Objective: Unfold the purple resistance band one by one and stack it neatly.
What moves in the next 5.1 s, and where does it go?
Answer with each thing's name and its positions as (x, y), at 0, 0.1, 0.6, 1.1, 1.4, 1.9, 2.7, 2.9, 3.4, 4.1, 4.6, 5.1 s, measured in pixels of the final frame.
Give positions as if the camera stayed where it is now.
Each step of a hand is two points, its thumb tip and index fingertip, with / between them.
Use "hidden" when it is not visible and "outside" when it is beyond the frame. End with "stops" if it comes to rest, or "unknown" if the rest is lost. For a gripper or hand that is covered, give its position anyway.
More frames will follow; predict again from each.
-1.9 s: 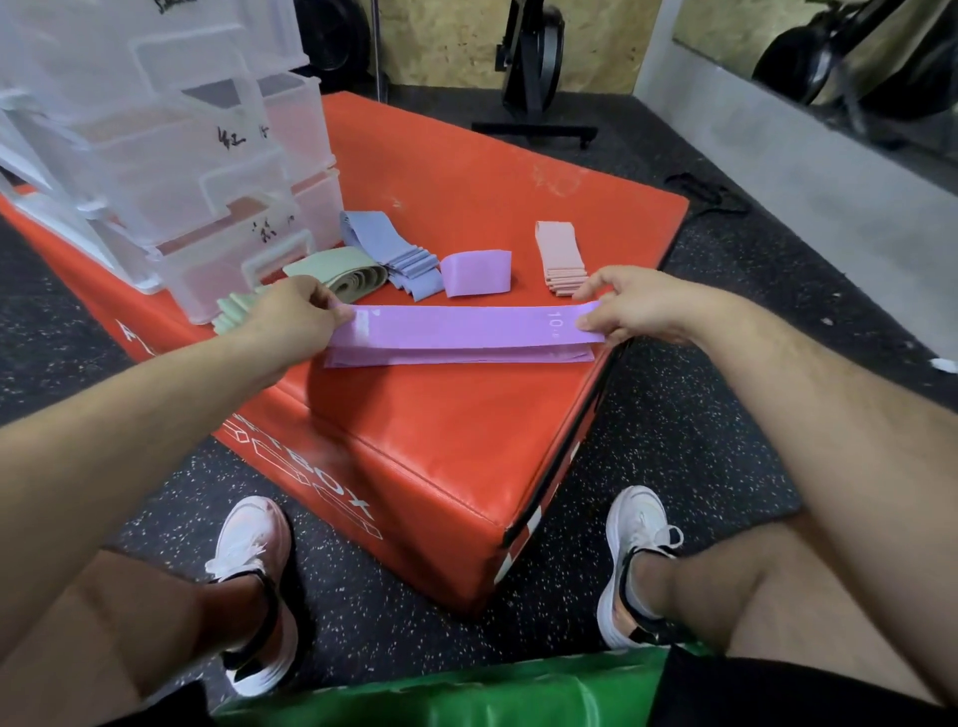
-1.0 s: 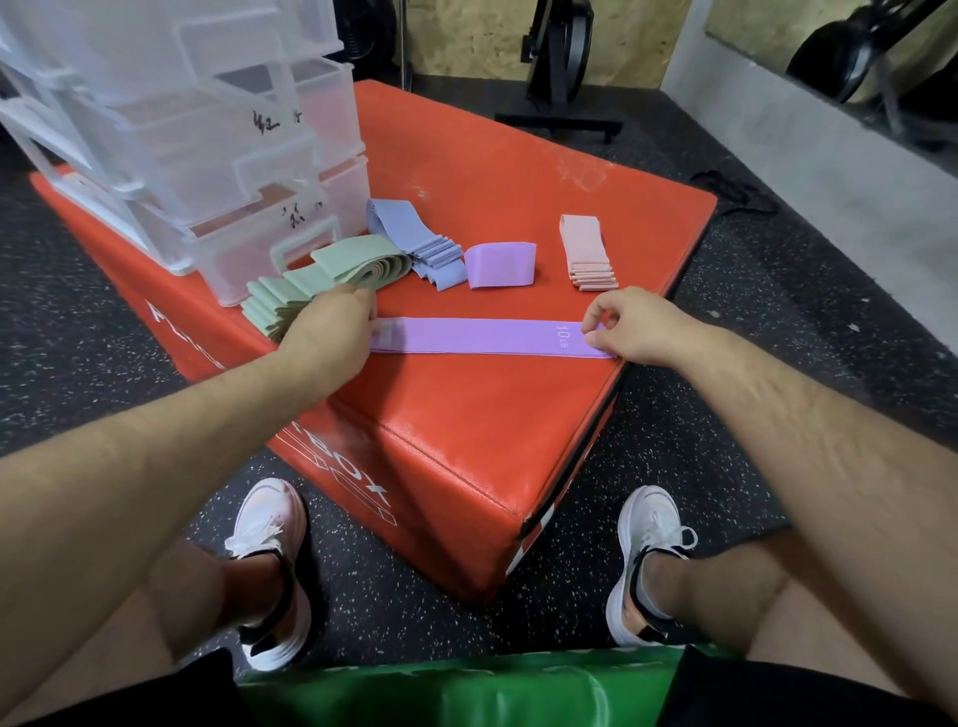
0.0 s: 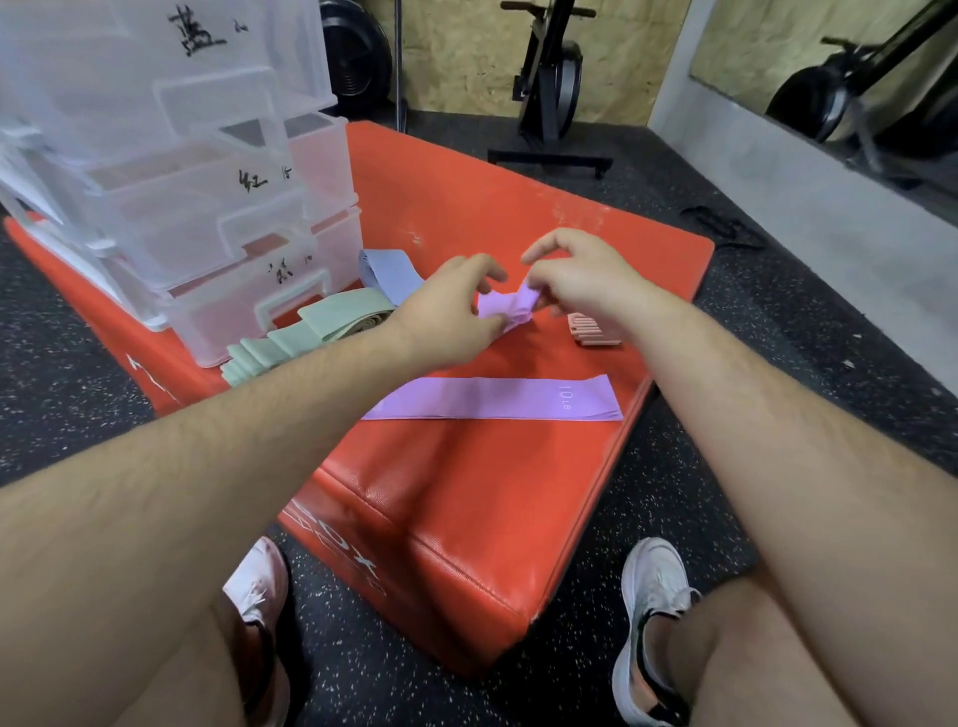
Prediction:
purple resistance band: (509, 306) (512, 295) (512, 292) (508, 337) (477, 325) (483, 355) (484, 393) (487, 397) hidden hidden hidden hidden
stack of purple bands: (491, 405) (491, 405) (491, 405) (491, 405) (491, 405) (491, 405) (491, 405) (491, 405) (479, 397) (517, 405) (455, 395) (461, 399)
left hand: (511, 314)/(503, 279) (532, 319)/(516, 269) (478, 243)/(472, 248) (491, 275)/(478, 276) (438, 273)/(432, 281) (361, 317)/(351, 330) (356, 369)/(350, 357) (353, 373)/(353, 367) (522, 422)/(529, 409) (550, 299)/(546, 334) (419, 366)/(432, 354) (416, 378)/(425, 369)
right hand: (538, 283)/(525, 267) (539, 269)/(526, 256) (521, 261)/(516, 263) (488, 293)/(491, 300) (502, 358)/(507, 347) (595, 370)/(593, 359) (600, 385)/(601, 372) (600, 393)/(619, 389) (592, 400)/(613, 402) (545, 346)/(548, 364) (515, 394)/(500, 380) (482, 374)/(474, 364)

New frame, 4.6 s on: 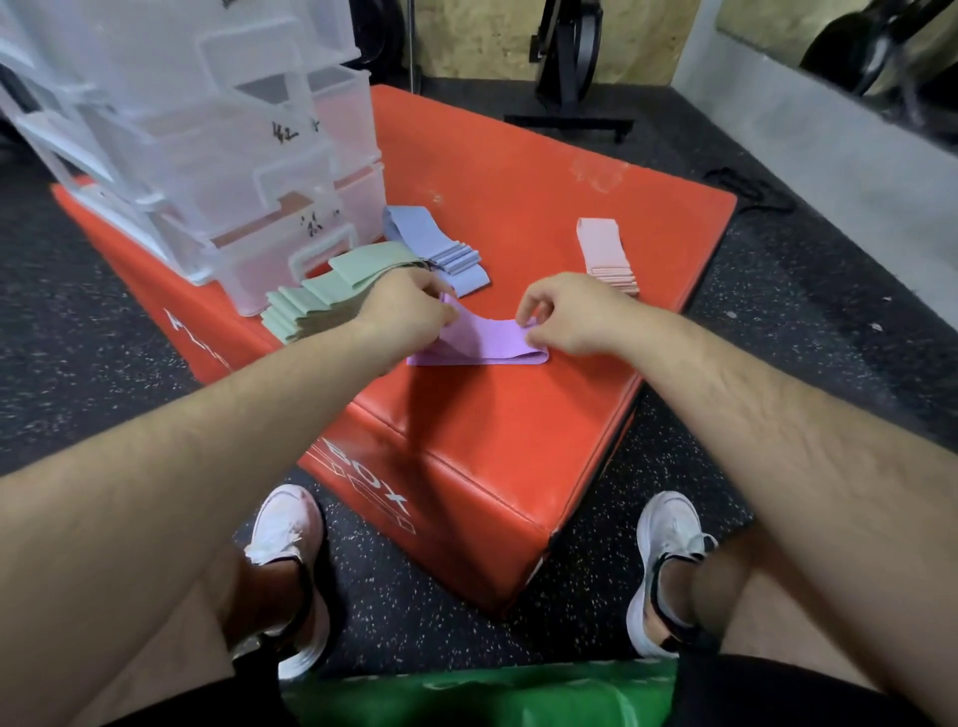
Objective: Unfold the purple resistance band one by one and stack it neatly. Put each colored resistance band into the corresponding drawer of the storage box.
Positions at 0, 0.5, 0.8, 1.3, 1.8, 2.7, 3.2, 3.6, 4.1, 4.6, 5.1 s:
stack of green bands: (335, 289) (335, 289) (398, 274) (346, 289) (294, 307) (346, 312) (332, 251) outside outside outside outside
left hand: (445, 312)/(457, 301) (442, 322)/(450, 315) (391, 283)/(393, 260) (332, 308)/(330, 311) (294, 316)/(276, 270) (315, 319)/(295, 246) (288, 293)/(282, 240) outside outside outside outside
right hand: (536, 338)/(521, 326) (505, 318)/(496, 309) (442, 272)/(432, 269) (339, 288)/(359, 275) (290, 297)/(310, 314) (359, 294)/(352, 273) (376, 228)/(342, 172) outside outside outside outside

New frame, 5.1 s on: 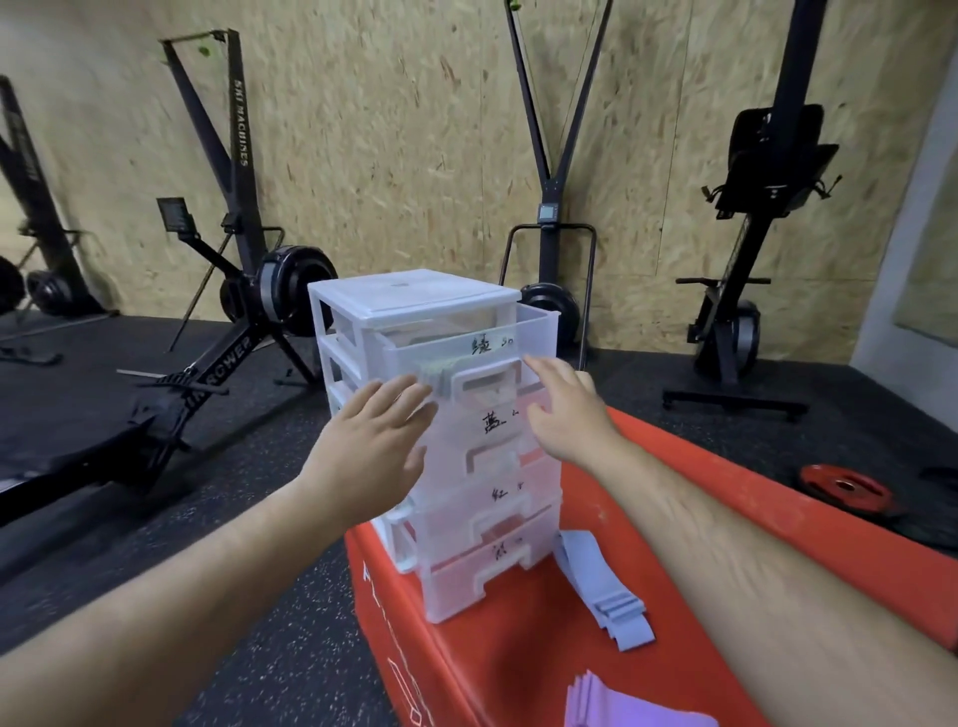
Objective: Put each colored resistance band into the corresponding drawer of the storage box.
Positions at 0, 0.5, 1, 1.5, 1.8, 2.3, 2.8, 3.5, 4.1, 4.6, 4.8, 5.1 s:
stack of blue bands: (603, 588) (603, 588) (597, 580) (601, 589) (600, 584) (577, 546) (529, 578) (488, 380) (494, 374) (502, 395) (500, 409) (488, 436)
clear drawer labeled 蓝 (blue): (476, 438) (476, 438) (476, 438) (476, 438) (476, 438) (476, 438) (476, 438) (476, 438) (476, 438) (501, 456) stops
left hand: (416, 451)/(422, 412) (486, 490)/(488, 441) (588, 611)/(592, 578) (587, 607)/(607, 615) (582, 563)/(568, 560) (587, 572)/(576, 533) (505, 604)/(517, 557) (466, 382)/(445, 369) (470, 398)/(465, 366) (469, 410)/(474, 377) (474, 419)/(478, 399) (479, 426)/(488, 412)
right hand: (539, 407)/(527, 358) (532, 472)/(519, 426) (624, 607)/(612, 579) (606, 591)/(614, 594) (595, 580)/(598, 580) (586, 579)/(582, 548) (570, 618)/(563, 554) (519, 419)/(523, 383) (511, 386)/(518, 365) (532, 406)/(523, 375) (525, 413)/(517, 390) (542, 397)/(537, 382)

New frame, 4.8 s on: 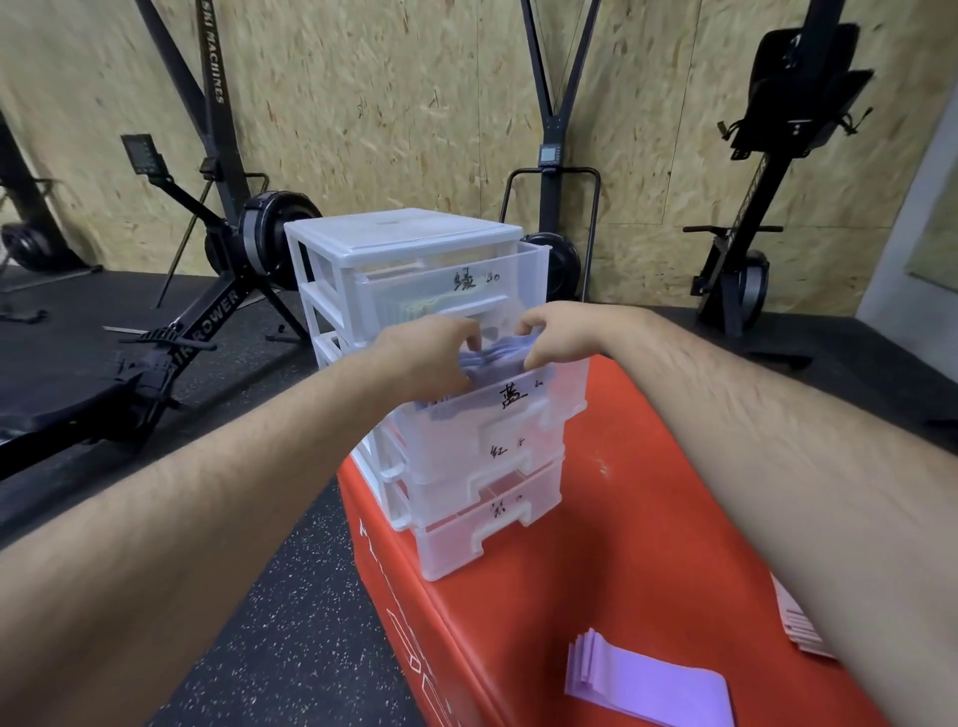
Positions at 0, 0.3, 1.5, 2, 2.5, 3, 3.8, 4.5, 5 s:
stack of blue bands: (497, 360) (484, 388) (429, 386) stops
stack of pink bands: (796, 622) (796, 622) (796, 622) (835, 602) (808, 600) (671, 551) (476, 410) (476, 416) (480, 425)
clear drawer labeled 蓝 (blue): (497, 412) (497, 409) (460, 374) stops
left hand: (469, 369)/(473, 348) (474, 376)/(484, 362) (693, 604)/(697, 533) (821, 647)/(814, 640) (752, 566)/(771, 508) (618, 550)/(603, 532) (435, 434)/(455, 390) (443, 436)/(462, 417) (435, 440)/(455, 423)
right hand: (526, 363)/(517, 338) (544, 345)/(539, 328) (736, 601)/(721, 533) (803, 600)/(815, 611) (765, 592)/(771, 590) (681, 558)/(657, 522) (521, 397)/(506, 377) (527, 397)/(505, 388) (515, 422)/(496, 407)

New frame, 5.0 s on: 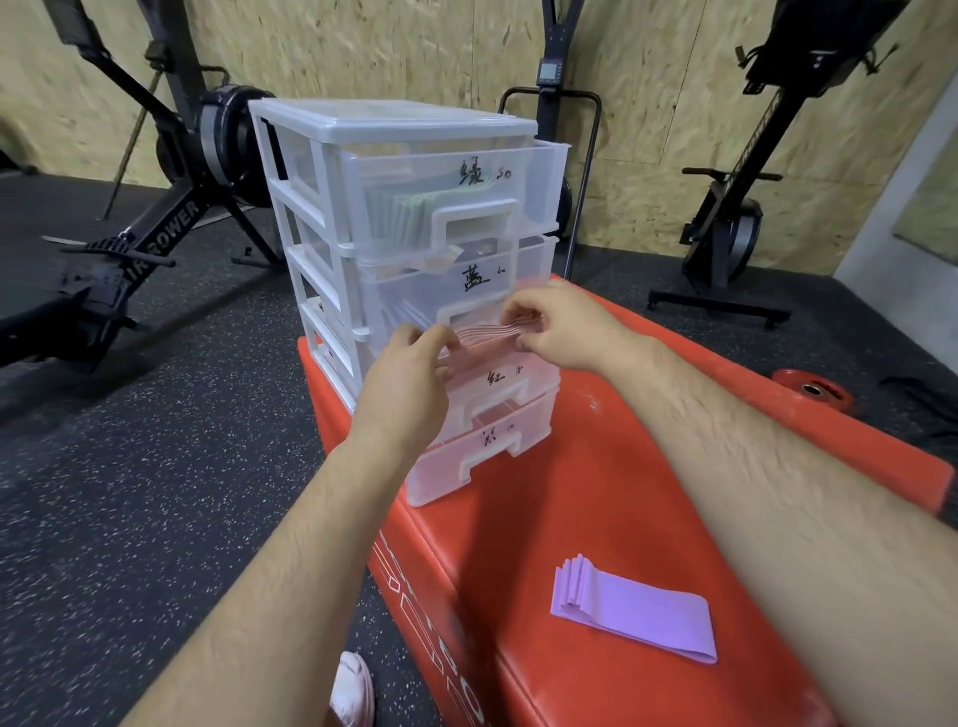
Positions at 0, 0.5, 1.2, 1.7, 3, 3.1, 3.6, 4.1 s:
stack of purple bands: (633, 610) (633, 610) (633, 610) (643, 609) (490, 388) (491, 395) (479, 423) (450, 433)
stack of pink bands: (486, 339) (450, 382) stops
clear drawer labeled 红 (red): (485, 388) (485, 390) (456, 365) stops
clear drawer labeled 紫 (purple): (481, 451) (481, 451) (481, 451) (481, 451) (481, 451) (481, 451) (481, 451) (461, 444)
left hand: (428, 359)/(452, 341) (430, 405)/(458, 383) (537, 485)/(542, 433) (623, 604)/(635, 572) (431, 404)/(455, 381) (431, 416)/(457, 395) (455, 435)/(459, 412) (403, 479)/(368, 448)
right hand: (515, 346)/(497, 328) (558, 397)/(529, 368) (580, 470)/(552, 428) (684, 622)/(674, 577) (527, 389)/(514, 378) (524, 396)/(508, 385) (515, 406)/(505, 388) (443, 489)/(439, 463)

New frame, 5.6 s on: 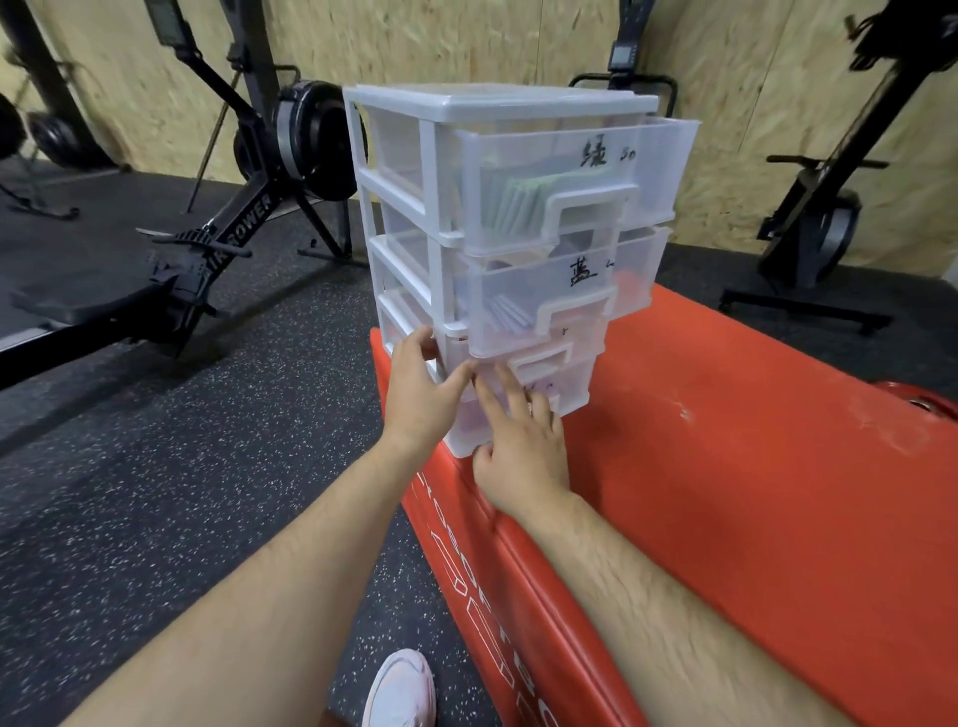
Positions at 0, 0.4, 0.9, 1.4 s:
clear drawer labeled 蓝 (blue): (566, 292) (566, 292) (535, 276) (535, 265)
left hand: (477, 362)/(446, 333) (443, 318)/(412, 287) (474, 283)/(437, 263) (484, 204)/(431, 182)
right hand: (492, 449)/(480, 372) (520, 427)/(520, 349) (493, 387)/(488, 307) (501, 328)/(503, 218)

